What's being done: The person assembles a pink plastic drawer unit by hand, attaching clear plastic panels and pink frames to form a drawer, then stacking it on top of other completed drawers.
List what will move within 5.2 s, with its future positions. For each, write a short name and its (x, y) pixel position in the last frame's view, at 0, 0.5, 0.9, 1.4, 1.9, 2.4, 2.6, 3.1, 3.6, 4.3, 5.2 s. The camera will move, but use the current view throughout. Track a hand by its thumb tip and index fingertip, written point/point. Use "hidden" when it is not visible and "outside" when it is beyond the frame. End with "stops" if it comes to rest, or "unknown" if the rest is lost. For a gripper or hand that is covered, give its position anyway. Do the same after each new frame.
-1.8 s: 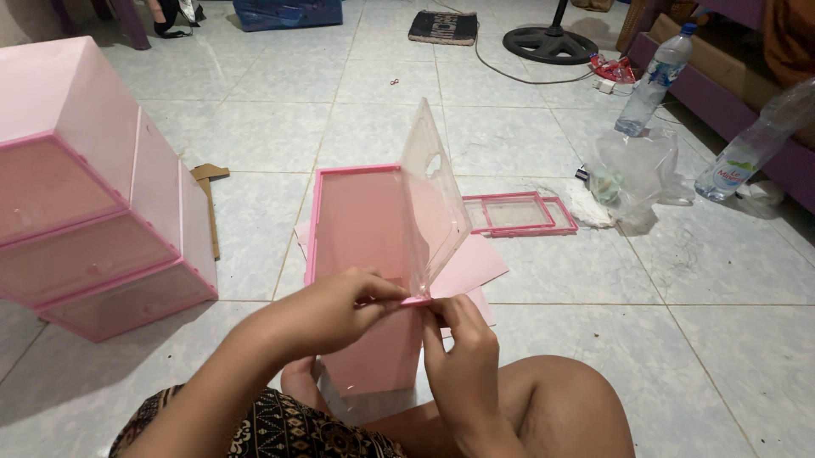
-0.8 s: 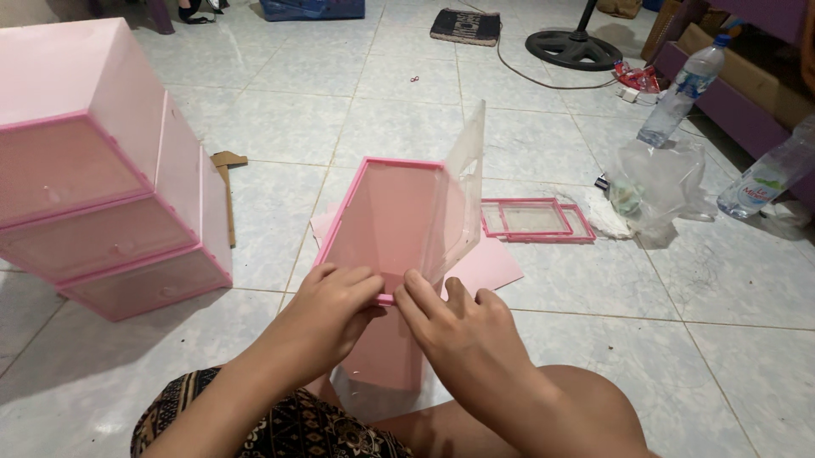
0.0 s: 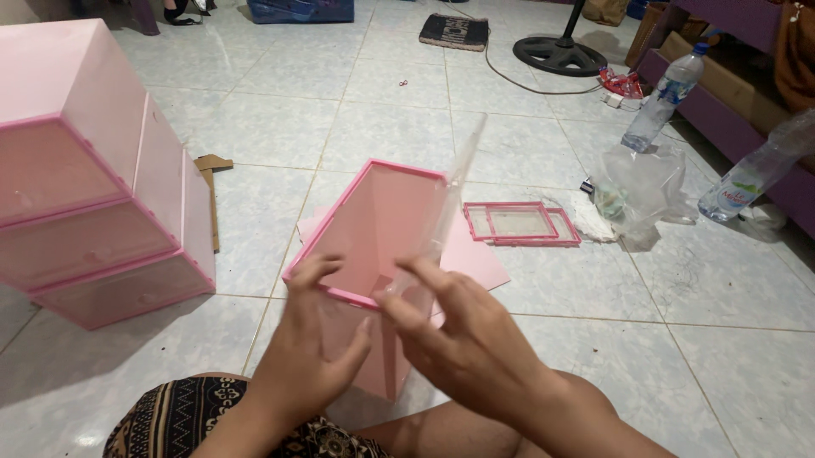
pink plastic drawer box with clear hinged door: (372, 261) (351, 257) (359, 257) (378, 254) (393, 267) (397, 273) (395, 272) (388, 270) (384, 255) (383, 241) (380, 250)
left hand: (365, 329)/(334, 263) (310, 326)/(238, 262) (312, 319)/(244, 270) (373, 310)/(351, 258) (344, 284)/(345, 255) (340, 275)/(349, 250) (364, 344)/(347, 278) (337, 323)/(335, 267) (317, 316)/(326, 254) (321, 312)/(316, 247) (339, 308)/(289, 215)
right hand: (407, 331)/(385, 295) (361, 355)/(334, 320) (351, 327)/(352, 275) (364, 346)/(366, 270) (397, 336)/(408, 286) (399, 317)/(407, 310) (393, 318)/(401, 310) (372, 307)/(385, 273) (385, 296)/(373, 260) (382, 298)/(377, 274) (378, 295)/(375, 281)

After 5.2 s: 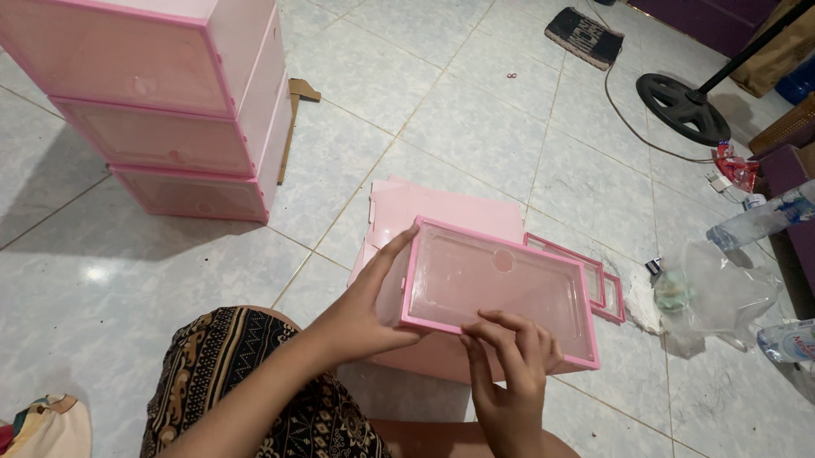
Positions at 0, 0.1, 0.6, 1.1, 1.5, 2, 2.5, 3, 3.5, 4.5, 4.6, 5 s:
pink plastic drawer box with clear hinged door: (486, 300) (487, 301) (484, 300) (485, 303) (486, 311) (488, 304) (491, 304) (496, 299) (519, 302) (486, 288) (476, 282) (476, 281)
left hand: (427, 336)/(412, 226) (426, 341)/(414, 232) (402, 337)/(384, 312) (410, 342)/(399, 323) (455, 284)/(451, 239) (498, 260)/(498, 240) (523, 246)/(524, 236) (453, 326)/(444, 299) (455, 360)/(464, 322) (495, 389)/(486, 362) (485, 382)/(487, 362) (497, 382)/(489, 371)
right hand: (466, 339)/(471, 328) (467, 337)/(471, 327) (457, 342)/(473, 326) (453, 346)/(470, 336) (466, 345)/(476, 344) (464, 341)/(477, 338) (468, 343)/(477, 332) (477, 349)/(491, 327) (516, 346)/(536, 331) (476, 390)/(500, 372) (480, 387)/(501, 367) (490, 385)/(495, 371)

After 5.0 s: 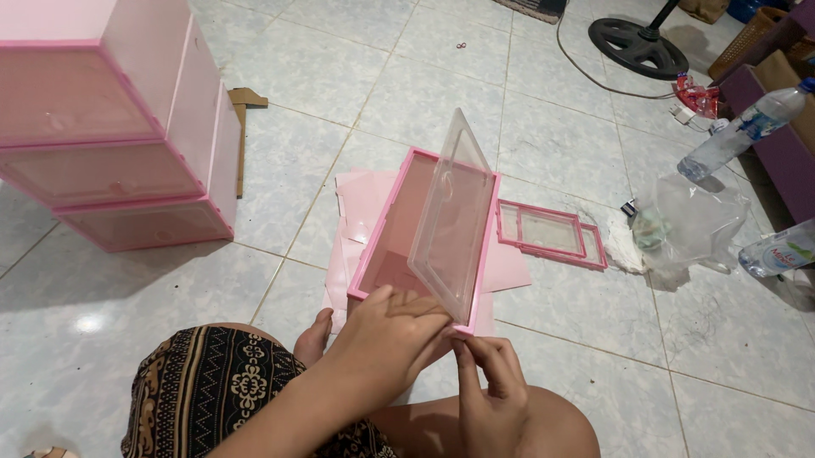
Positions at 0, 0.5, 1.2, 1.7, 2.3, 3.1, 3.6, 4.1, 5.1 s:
pink plastic drawer box with clear hinged door: (424, 248) (421, 249) (421, 245) (418, 244) (415, 240) (418, 241) (422, 241) (412, 241) (393, 258)
left hand: (451, 342)/(445, 333) (450, 342)/(438, 336) (452, 330)/(436, 332) (445, 338)/(431, 337) (473, 310)/(453, 275) (475, 304)/(444, 309) (485, 303)/(451, 329) (399, 320)/(406, 294) (454, 368)/(464, 344)
right hand: (457, 347)/(459, 332) (457, 345)/(458, 330) (458, 344)/(460, 332) (461, 348)/(464, 330) (424, 348)/(456, 311) (457, 338)/(457, 309) (460, 335)/(455, 314) (449, 332)/(454, 302) (486, 302)/(501, 282)

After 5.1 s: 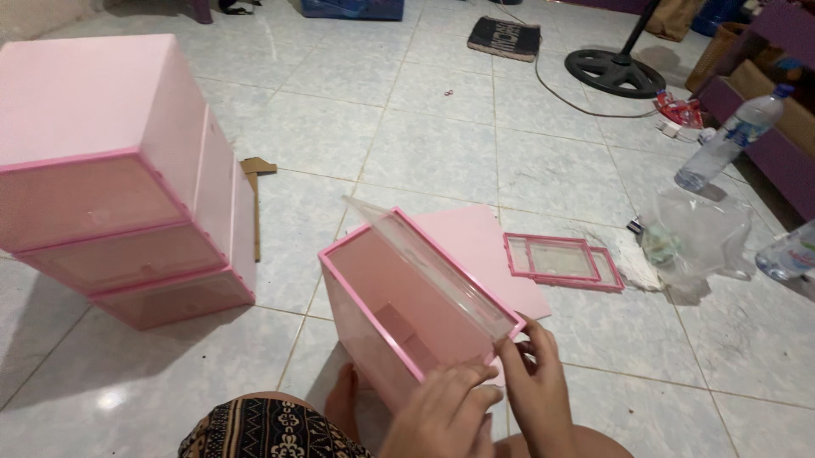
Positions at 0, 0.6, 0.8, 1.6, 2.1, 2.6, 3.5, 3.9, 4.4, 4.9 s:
pink plastic drawer box with clear hinged door: (410, 312) (415, 324) (422, 330) (428, 306) (436, 288) (442, 296) (454, 305) stops
left hand: (482, 417)/(488, 392) (327, 301)/(322, 276) (329, 302)/(328, 289) (479, 423)/(481, 370) (420, 379)/(436, 343) (457, 403)/(442, 372) (457, 410)/(448, 361) (454, 418)/(447, 366) (448, 406)/(458, 394) (448, 407)/(450, 388)
right hand: (505, 344)/(516, 321) (513, 339)/(520, 311) (527, 350)/(530, 319) (515, 354)/(528, 337) (465, 395)/(488, 352) (453, 408)/(462, 382) (482, 354)/(478, 364) (475, 350)/(470, 367) (464, 373)/(459, 391) (470, 369)/(459, 385)

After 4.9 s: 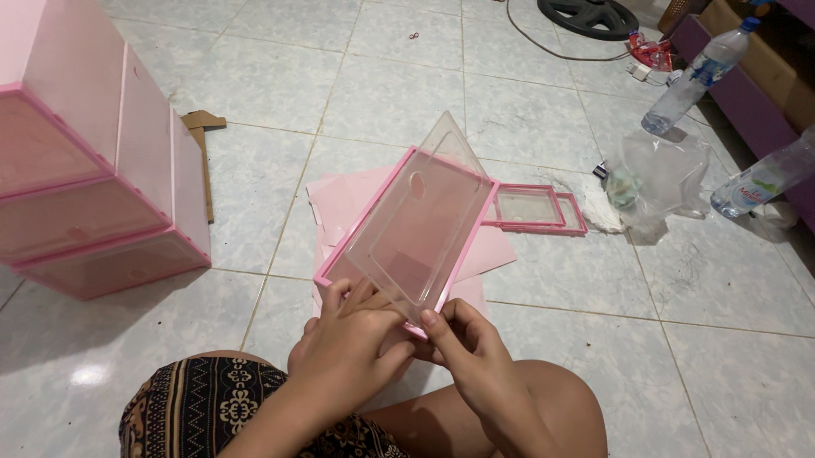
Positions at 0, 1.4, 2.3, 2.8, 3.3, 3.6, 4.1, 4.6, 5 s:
pink plastic drawer box with clear hinged door: (407, 249) (395, 238) (393, 239) (398, 238) (390, 244) (387, 245) (404, 247) (420, 275) (414, 297)
left hand: (406, 351)/(409, 333) (402, 325)/(412, 309) (401, 330)/(411, 309) (375, 318)/(359, 266) (338, 289)/(319, 244) (334, 286)/(331, 248) (356, 303)/(342, 264) (382, 283)/(361, 243) (378, 263)/(355, 226)
right hand: (429, 313)/(419, 330) (435, 330)/(432, 325) (441, 325)/(434, 308) (435, 299)/(445, 255) (438, 301)/(446, 258) (438, 301)/(446, 258) (428, 281)/(460, 228) (453, 266)/(485, 220) (452, 290)/(477, 240)

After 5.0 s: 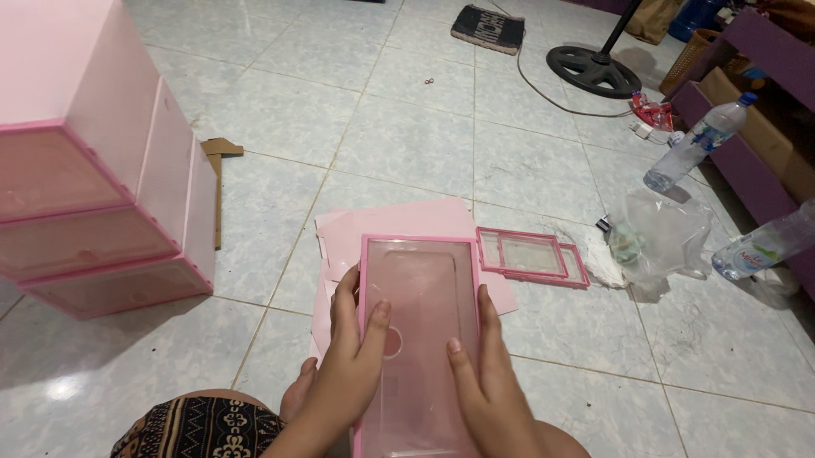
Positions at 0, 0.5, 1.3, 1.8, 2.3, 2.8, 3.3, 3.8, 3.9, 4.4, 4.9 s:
pink plastic drawer box with clear hinged door: (418, 343) (425, 346) (399, 321) (399, 327) (400, 325) (399, 323) (402, 328) (443, 310) (453, 319) (465, 325) (464, 323)
left hand: (384, 307)/(364, 267) (380, 312)/(362, 276) (346, 236)/(359, 247) (347, 237)/(354, 252) (337, 235)/(335, 231) (356, 323)/(364, 307) (353, 302)/(356, 267) (364, 323)/(373, 319) (377, 338)/(382, 316) (387, 289)/(388, 276) (383, 293)/(386, 299)
right hand: (455, 339)/(482, 289) (472, 262)/(455, 253) (417, 230)/(411, 237) (409, 270)/(430, 230) (439, 376)/(458, 315) (407, 367)/(410, 330) (384, 360)/(398, 331) (489, 339)/(482, 306) (494, 341)/(489, 299) (403, 357)/(421, 300) (477, 330)/(500, 278)

